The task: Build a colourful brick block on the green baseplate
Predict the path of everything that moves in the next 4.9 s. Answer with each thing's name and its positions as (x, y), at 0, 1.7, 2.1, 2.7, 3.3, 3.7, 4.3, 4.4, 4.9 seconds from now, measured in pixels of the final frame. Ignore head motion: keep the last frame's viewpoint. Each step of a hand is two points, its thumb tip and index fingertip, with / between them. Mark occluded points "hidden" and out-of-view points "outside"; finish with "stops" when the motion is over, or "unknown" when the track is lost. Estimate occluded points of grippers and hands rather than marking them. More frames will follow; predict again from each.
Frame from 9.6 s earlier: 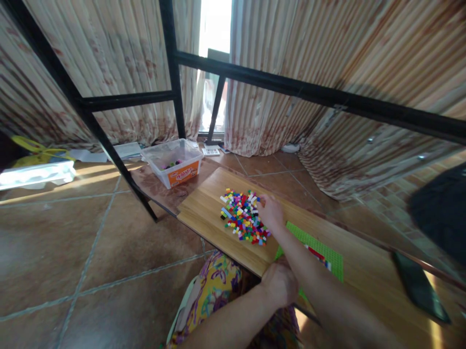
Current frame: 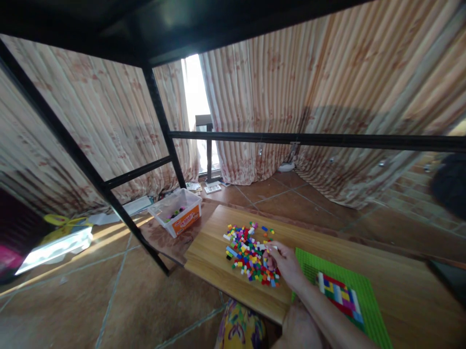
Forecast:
small yellow brick: hidden (264, 244) (270, 248) (314, 283) (369, 295) (349, 284) (327, 277) stops
right hand: (267, 245)/(264, 250) (263, 247)/(260, 251) (265, 248)/(263, 250) (311, 280)/(305, 275) (370, 297)/(361, 291) (354, 288)/(347, 284) (333, 279)/(329, 275) stops

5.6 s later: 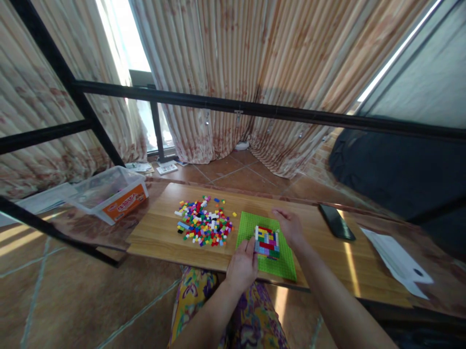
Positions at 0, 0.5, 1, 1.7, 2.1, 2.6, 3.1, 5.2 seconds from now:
small white brick: hidden hidden hidden (232, 223) (265, 236) (258, 234) stops
left hand: (256, 255)/(257, 238) (256, 258)/(256, 239) (257, 264)/(259, 255) (257, 259)/(259, 249) (256, 256)/(256, 238) stops
right hand: (272, 209)/(270, 210) (245, 210)/(243, 207) (215, 230)/(213, 223) (232, 228)/(232, 222) (263, 241)/(263, 234) (261, 238)/(257, 233) (262, 237)/(260, 231) (228, 234)/(223, 231)

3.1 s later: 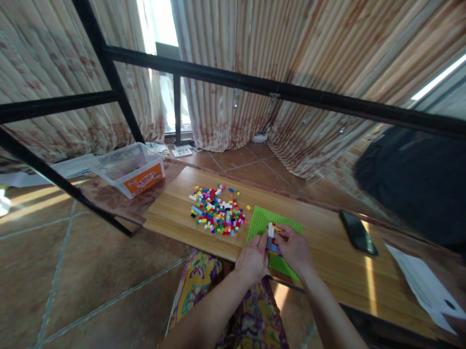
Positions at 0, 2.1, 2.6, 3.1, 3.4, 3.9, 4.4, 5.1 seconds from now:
long white brick: hidden hidden hidden hidden (227, 205) (234, 205) (237, 211) (228, 207)
right hand: (276, 234)/(273, 227) (241, 225)/(235, 221) (232, 217)/(229, 217) (229, 207)/(226, 205) (227, 207)/(227, 206) (235, 207)/(235, 208) (241, 214)/(236, 214) unknown

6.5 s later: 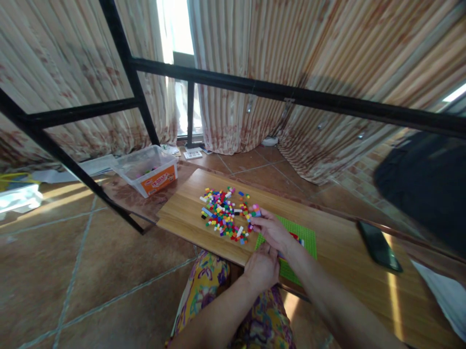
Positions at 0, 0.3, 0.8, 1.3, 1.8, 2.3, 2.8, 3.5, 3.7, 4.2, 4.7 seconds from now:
dark green brick: hidden hidden hidden hidden hidden hidden (246, 220) (253, 216) stops
right hand: (250, 219)/(249, 213) (250, 214)/(249, 215) (247, 214)/(244, 217) (241, 217)/(238, 217) (243, 220)/(241, 219) (241, 220)/(240, 215) (240, 224)/(239, 219) (246, 218)/(243, 214) (246, 219)/(243, 215) (247, 216)/(243, 218) (242, 217)/(242, 219)

